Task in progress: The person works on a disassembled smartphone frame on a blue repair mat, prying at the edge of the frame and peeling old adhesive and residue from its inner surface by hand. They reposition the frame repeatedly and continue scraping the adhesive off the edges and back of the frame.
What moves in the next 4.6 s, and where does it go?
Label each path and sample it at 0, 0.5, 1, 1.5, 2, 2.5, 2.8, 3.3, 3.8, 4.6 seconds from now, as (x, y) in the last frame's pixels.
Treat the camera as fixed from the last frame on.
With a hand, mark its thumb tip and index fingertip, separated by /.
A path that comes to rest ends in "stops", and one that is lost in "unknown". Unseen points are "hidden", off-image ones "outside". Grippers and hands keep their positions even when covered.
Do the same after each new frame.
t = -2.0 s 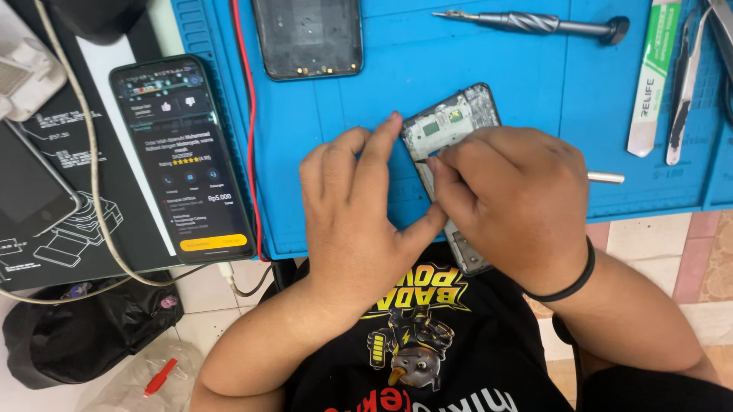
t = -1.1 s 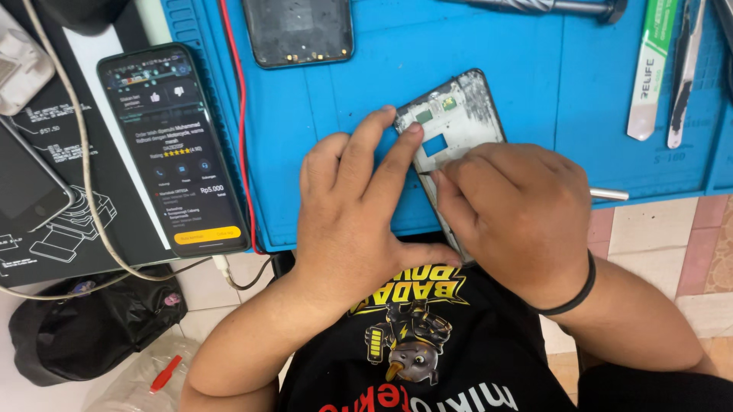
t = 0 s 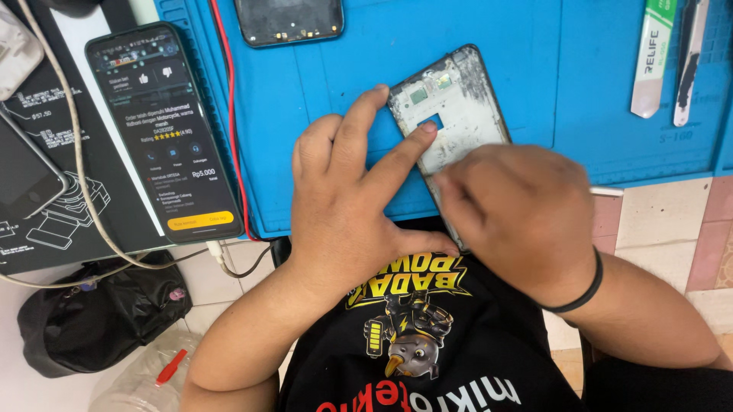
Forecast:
disassembled smartphone frame: (460, 143) (446, 155) (446, 154) (444, 155) (445, 157) (445, 157) (447, 158) (447, 162) (445, 158) (450, 155)
silver-handled craft knife: (604, 191) (587, 200) (578, 202) (584, 217) (583, 220) (586, 216) (589, 224) (598, 242) (580, 235) (599, 239)
left hand: (449, 253)/(431, 132) (441, 260)/(418, 146) (434, 258)/(415, 147) (434, 255)/(415, 146) (436, 257)/(415, 147) (432, 258)/(416, 147) (436, 256)/(418, 147) (435, 259)/(417, 151) (436, 241)/(418, 142) (435, 250)/(432, 154)
right hand: (432, 179)/(457, 183) (420, 178)/(442, 187) (424, 181)/(444, 187) (424, 192)/(437, 195) (437, 201)/(451, 202) (434, 199)/(455, 204) (442, 208)/(458, 212) (438, 216)/(451, 219) (435, 222)/(450, 224) (447, 221)/(462, 225)

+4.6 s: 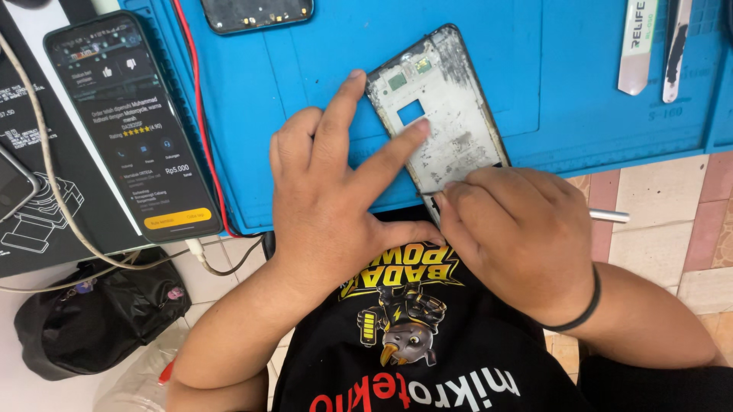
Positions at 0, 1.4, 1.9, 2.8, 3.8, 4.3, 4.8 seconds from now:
disassembled smartphone frame: (444, 130) (453, 133) (455, 131) (459, 134) (466, 135) stops
silver-handled craft knife: (607, 215) (621, 233) (635, 224) (625, 238) (650, 240) (659, 223) (651, 239)
left hand: (432, 234)/(425, 129) (458, 240)/(437, 140) (464, 238)/(441, 137) (450, 237)/(447, 142) (465, 249)/(455, 147) (465, 251)/(452, 148) (459, 243)/(452, 146)
right hand: (444, 203)/(460, 206) (456, 210)/(473, 211) (463, 223)/(481, 224) (460, 224)/(475, 222) (479, 220)/(494, 225) (473, 240)/(488, 234) (474, 224)/(490, 224)

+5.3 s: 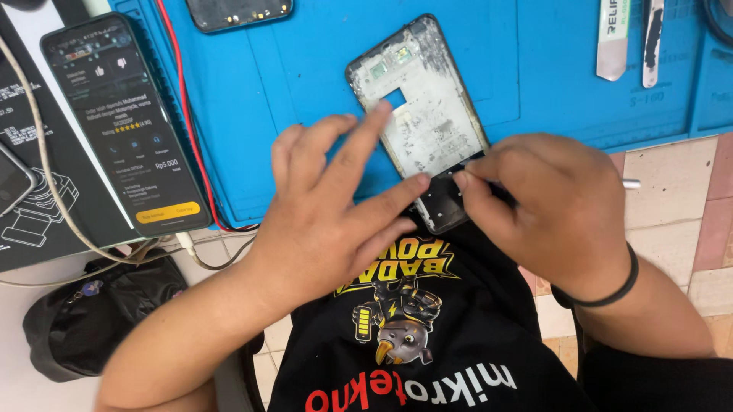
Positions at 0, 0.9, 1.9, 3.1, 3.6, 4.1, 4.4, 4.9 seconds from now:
disassembled smartphone frame: (421, 124) (411, 132) (374, 53) (369, 36) (382, 39) (397, 44) (402, 46) (408, 46)
silver-handled craft knife: (630, 184) (499, 161) hidden (572, 102) (597, 89) (614, 82) (623, 80) (631, 86)
left hand: (408, 229)/(426, 178) (402, 221)/(394, 209) (322, 170)/(286, 155) (397, 166)/(374, 94) (427, 170)/(388, 93) (437, 171)/(402, 102) (440, 174)/(408, 103) (441, 176)/(413, 104)
right hand: (463, 174)/(486, 175) (460, 165)/(489, 145) (447, 129)/(439, 58) (396, 128)/(409, 121) (419, 136)/(436, 129) (433, 148)/(449, 138) (438, 149)/(455, 139) (445, 147)/(463, 140)

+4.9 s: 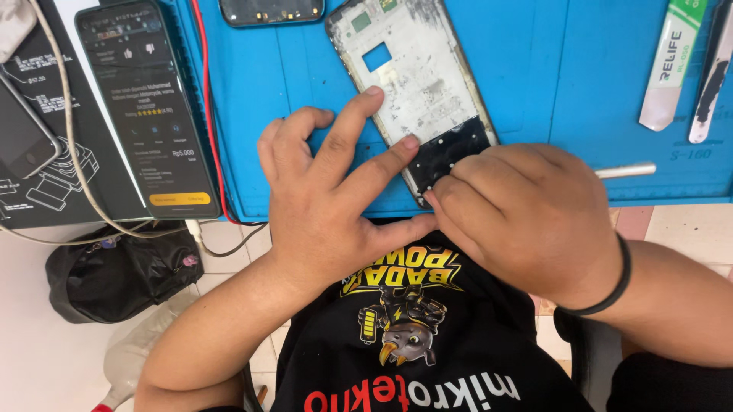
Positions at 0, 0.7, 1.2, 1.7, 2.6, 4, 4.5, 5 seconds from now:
disassembled smartphone frame: (411, 89) (404, 88) (401, 87) (388, 85) (399, 91) (402, 98) stops
silver-handled craft knife: (624, 172) (616, 155) (607, 173) (610, 165) (598, 186) (618, 134) (593, 96) (587, 40)
left hand: (430, 217)/(408, 148) (432, 215)/(397, 144) (417, 229)/(400, 198) (398, 221)/(372, 187) (417, 221)/(394, 168) (420, 224)/(396, 176) stops
right hand: (433, 194)/(449, 193) (431, 184)/(453, 182) (426, 170)/(446, 168) (429, 186)/(440, 173) (422, 196)/(431, 189) (451, 227)/(449, 213) (441, 221)/(445, 205) (456, 212)/(463, 191)

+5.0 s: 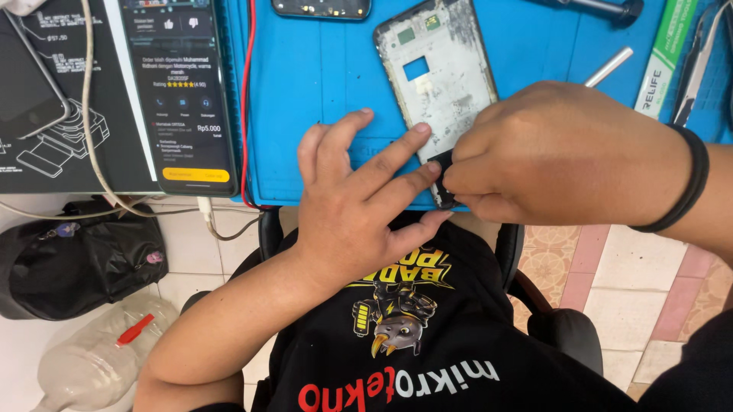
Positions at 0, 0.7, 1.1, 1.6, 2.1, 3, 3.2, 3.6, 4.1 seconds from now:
disassembled smartphone frame: (442, 100) (446, 99) (445, 95) (443, 95) (438, 100) (455, 95) (472, 98) (479, 98) (477, 103)
silver-handled craft knife: (608, 68) (615, 74) (613, 96) (615, 107) (646, 110) (482, 93) (503, 92) (515, 96) (516, 98)
left hand: (443, 210)/(430, 168) (446, 210)/(434, 167) (444, 209)/(434, 165) (442, 208)/(432, 165) (431, 223)/(441, 205) (350, 200)/(330, 193) (334, 179)/(321, 142) (364, 231)/(328, 159) (390, 253)/(347, 160)
right hand: (479, 205)/(489, 186) (479, 203)/(495, 192) (480, 212)/(483, 195) (462, 207)/(481, 189) (466, 142)/(487, 139) (424, 128)/(498, 73) (445, 132)/(517, 68) (450, 133)/(515, 63) (449, 137)/(514, 57)

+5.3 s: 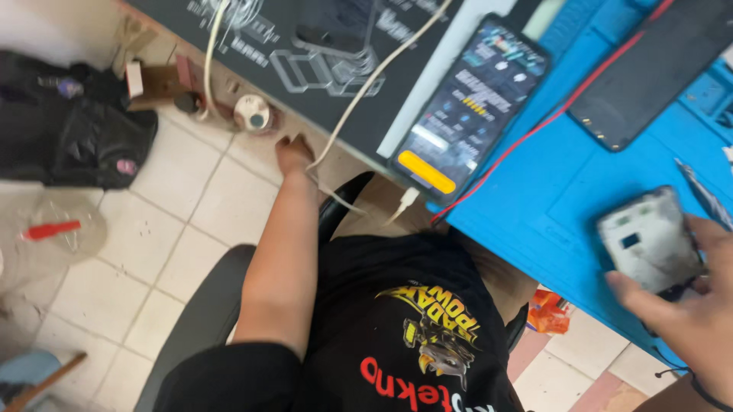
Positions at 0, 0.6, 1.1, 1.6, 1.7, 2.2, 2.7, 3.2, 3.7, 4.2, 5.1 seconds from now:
disassembled smartphone frame: (657, 252) (631, 251) (646, 277) (721, 279) (726, 276) outside outside outside (730, 253) (725, 259) (722, 262)
left hand: (303, 107)/(281, 114) (504, 335)/(452, 309) (505, 391)/(471, 355) (606, 286)/(704, 193) (606, 282)/(705, 190) (618, 280)/(717, 160) (610, 277)/(707, 159) (610, 272)/(704, 155) (605, 270)/(695, 161) (597, 267)/(696, 172) (600, 269)/(687, 187)
right hand: (613, 272)/(680, 230) (599, 278)/(654, 210) (617, 308)/(655, 232) (687, 269)/(705, 241) (689, 259)/(711, 232) (670, 223)/(677, 246) (658, 224)/(663, 250) (665, 216)/(685, 242) (666, 218)/(688, 241) (657, 229)/(676, 254) (644, 250)/(664, 273)

